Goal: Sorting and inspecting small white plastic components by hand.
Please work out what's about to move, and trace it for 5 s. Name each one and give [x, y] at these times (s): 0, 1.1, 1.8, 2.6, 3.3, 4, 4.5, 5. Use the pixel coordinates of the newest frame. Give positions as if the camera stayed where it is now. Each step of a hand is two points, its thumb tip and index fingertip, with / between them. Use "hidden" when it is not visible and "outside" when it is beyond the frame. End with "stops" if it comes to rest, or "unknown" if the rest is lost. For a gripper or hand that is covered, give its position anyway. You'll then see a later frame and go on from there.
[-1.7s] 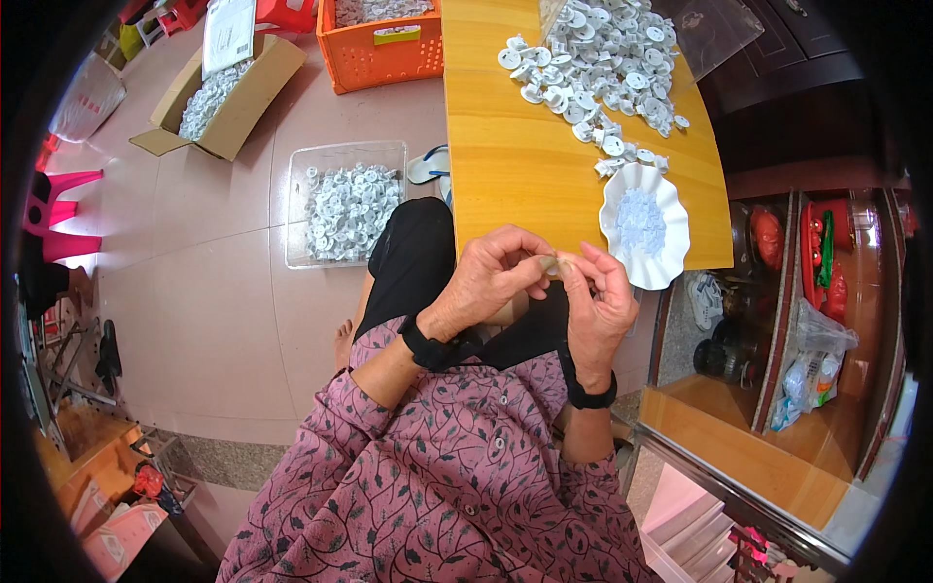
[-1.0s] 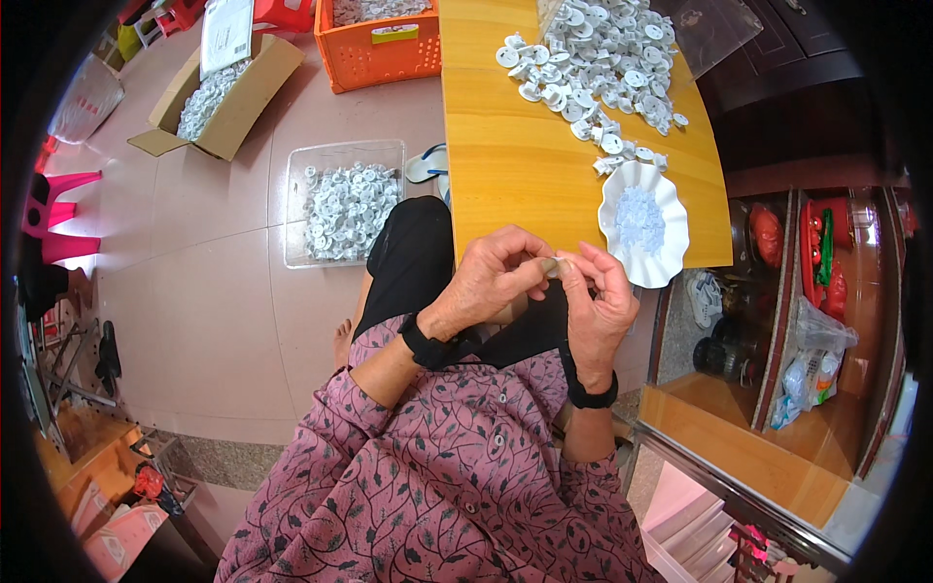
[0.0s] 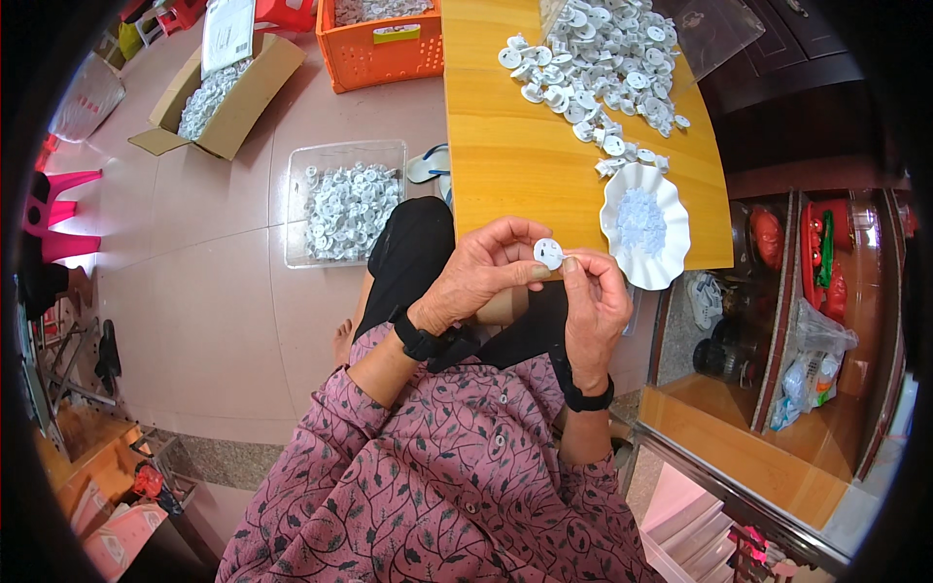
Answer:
round white plastic component: [548, 254] [547, 255] [546, 255] [544, 255] [544, 255] [543, 255] [541, 249] [491, 224]
left hand: [540, 265]/[548, 235] [539, 265]/[552, 237] [534, 257]/[552, 238] [532, 255]/[550, 235] [535, 264]/[551, 239] [533, 263]/[548, 237] [533, 253]/[548, 231] [481, 229]/[490, 201]
right hand: [570, 262]/[572, 264] [564, 265]/[569, 263] [558, 270]/[566, 267] [555, 267]/[563, 266] [555, 268]/[560, 266] [554, 271]/[560, 266] [555, 265]/[561, 263] [552, 274]/[557, 270]

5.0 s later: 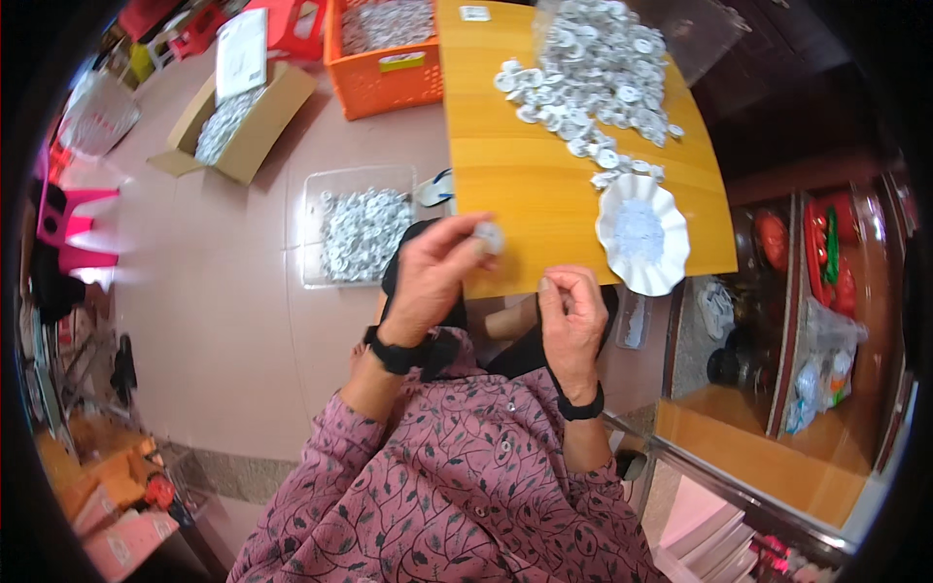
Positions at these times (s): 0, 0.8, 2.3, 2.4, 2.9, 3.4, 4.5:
white scalloped dish of tiny inserts: [641, 235] [641, 233] [688, 231] stops
heap of white plastic components: [569, 120] [569, 120] [582, 134] [583, 135] [585, 136] [588, 138] [584, 148]
left hand: [479, 243]/[487, 217] [442, 144]/[438, 139] [563, 132]/[546, 108] [564, 137]/[546, 112] [561, 140]/[539, 93] [572, 140]/[541, 90] [582, 150]/[562, 95]
right hand: [549, 283]/[553, 279] [631, 275]/[608, 274] [680, 264]/[663, 259] [679, 263]/[662, 261] [626, 236]/[624, 225] [633, 193]/[650, 155] [610, 178]/[611, 126]

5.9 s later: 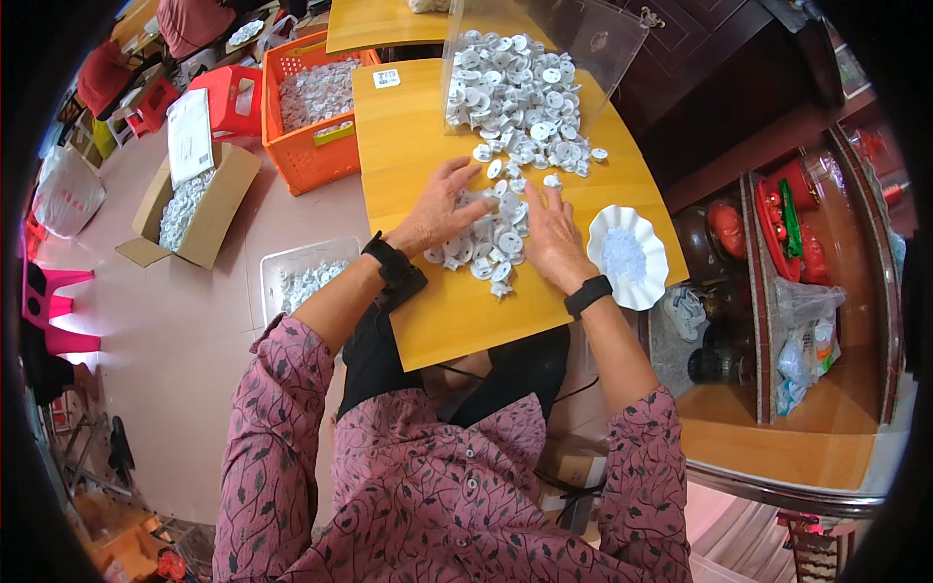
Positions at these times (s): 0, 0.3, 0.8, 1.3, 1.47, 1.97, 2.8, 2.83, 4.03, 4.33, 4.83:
white scalloped dish of tiny inserts: [627, 257] [627, 257] [627, 257] [627, 257] [627, 257] [627, 257] [627, 257] [627, 257] [630, 257] [627, 258] [611, 269]
heap of white plastic components: [490, 233] [490, 228] [490, 228] [499, 210] [500, 209] [500, 209] [501, 214] [500, 215] [495, 213] stops
left hand: [490, 206]/[476, 169] [478, 165]/[460, 141] [484, 177]/[468, 151] [488, 185]/[465, 143] [491, 187]/[468, 141] [492, 185]/[469, 142] [492, 186]/[471, 141] [492, 186]/[470, 142] [462, 180]/[443, 143] [451, 203]/[425, 162] [489, 330]/[478, 297]
right hand: [539, 234]/[532, 188] [577, 179]/[590, 155] [586, 168]/[598, 141] [561, 177]/[562, 145] [550, 187]/[539, 150] [540, 186]/[520, 162] [543, 176]/[521, 145] [542, 177]/[519, 147] [584, 271]/[592, 244] [602, 296]/[608, 282] [580, 299]/[583, 283]

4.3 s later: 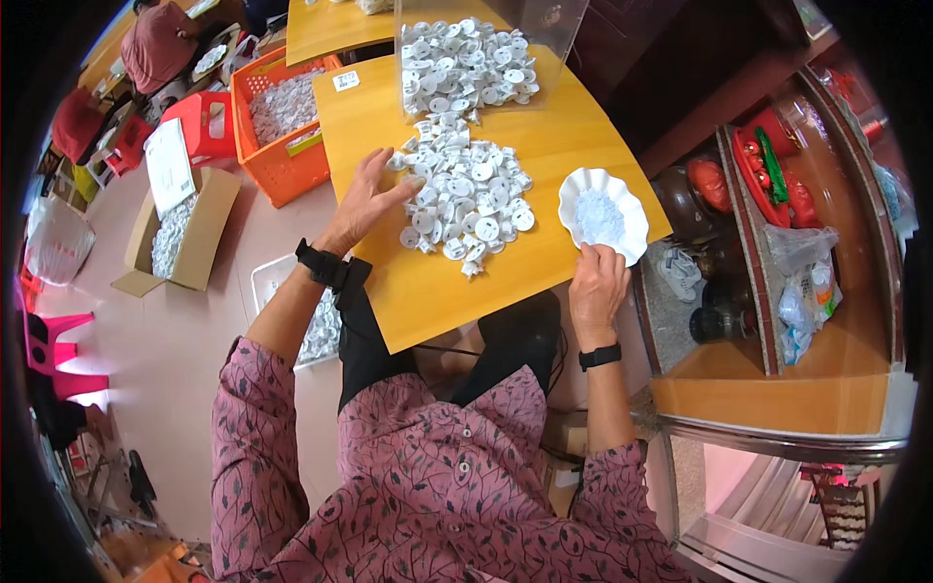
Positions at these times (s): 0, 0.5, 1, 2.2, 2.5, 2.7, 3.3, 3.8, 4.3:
white scalloped dish of tiny inserts: [602, 217] [585, 230] [557, 233] stops
tiny translucent plastic insert: hidden hidden hidden hidden hidden hidden hidden [507, 291] [486, 301]
left hand: [417, 187]/[390, 153] [468, 302]/[454, 273] [459, 305]/[453, 288] [453, 308]/[459, 295] [451, 307]/[456, 297] [451, 308]/[455, 298] [448, 304]/[449, 296] [447, 303]/[456, 296] [443, 305]/[457, 286]
right hand: [582, 259]/[586, 244] [560, 264]/[560, 248] [532, 271]/[530, 253] [496, 302]/[495, 295] [540, 277]/[551, 260] [529, 277]/[543, 253] [536, 275]/[537, 269] [514, 296]/[511, 288] [491, 305]/[484, 289]

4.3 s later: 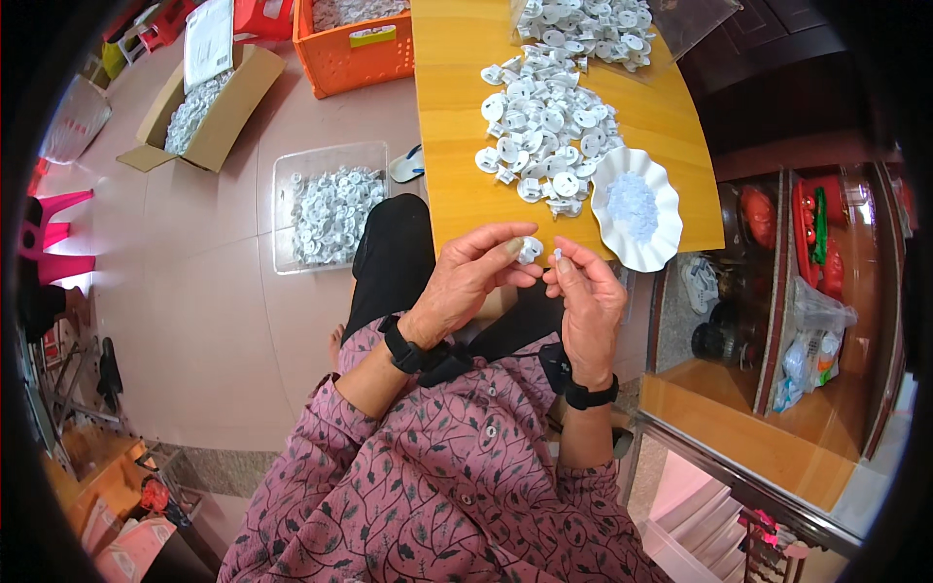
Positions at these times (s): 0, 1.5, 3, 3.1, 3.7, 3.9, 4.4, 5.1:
tiny translucent plastic insert: [557, 254] [556, 261] [539, 260] [539, 260] [541, 259] [539, 259] [535, 262] [530, 263]
left hand: [512, 243]/[529, 228] [527, 274]/[531, 233] [528, 281]/[530, 243] stops
right hand: [563, 259]/[557, 240] [561, 267]/[564, 257] [542, 265]/[545, 257] [542, 264]/[545, 258] [544, 264]/[551, 262] [544, 264]/[550, 262] [541, 268]/[549, 265] [538, 269]/[543, 262]

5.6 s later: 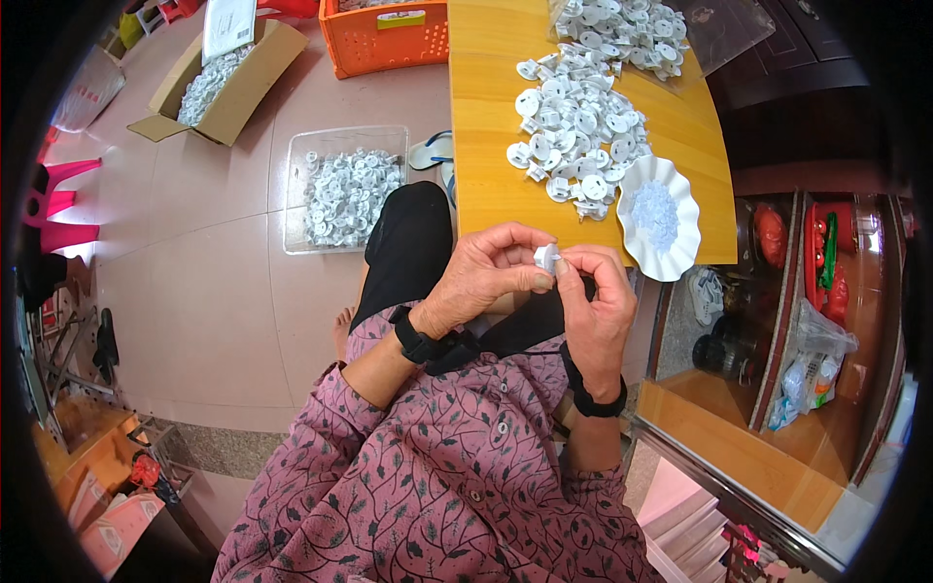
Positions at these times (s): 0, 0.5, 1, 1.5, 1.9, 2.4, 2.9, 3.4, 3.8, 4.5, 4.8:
round white plastic component: [547, 258] [547, 263] [544, 266] [543, 259] [542, 260] [518, 234] hidden hidden hidden hidden hidden
round white plastic component: hidden hidden hidden hidden hidden hidden [582, 209] [572, 222] [568, 229] [561, 243] [554, 240]
left hand: [543, 281]/[549, 243] [544, 284]/[551, 248] [545, 286]/[552, 252] [538, 280]/[547, 247] [538, 277]/[546, 246] [509, 248]/[519, 215] [343, 180]/[325, 175] [541, 234]/[542, 217] [563, 238]/[563, 228] [555, 244]/[566, 235] [556, 246]/[563, 230]
right hand: [565, 265]/[571, 261] [566, 267]/[573, 263] [562, 270]/[568, 269] [560, 266]/[567, 264] [560, 267]/[566, 263] [570, 261]/[572, 255] [581, 224]/[587, 223] [572, 241]/[580, 242] [555, 257]/[560, 257] [604, 245]/[638, 229] [607, 249]/[635, 235]

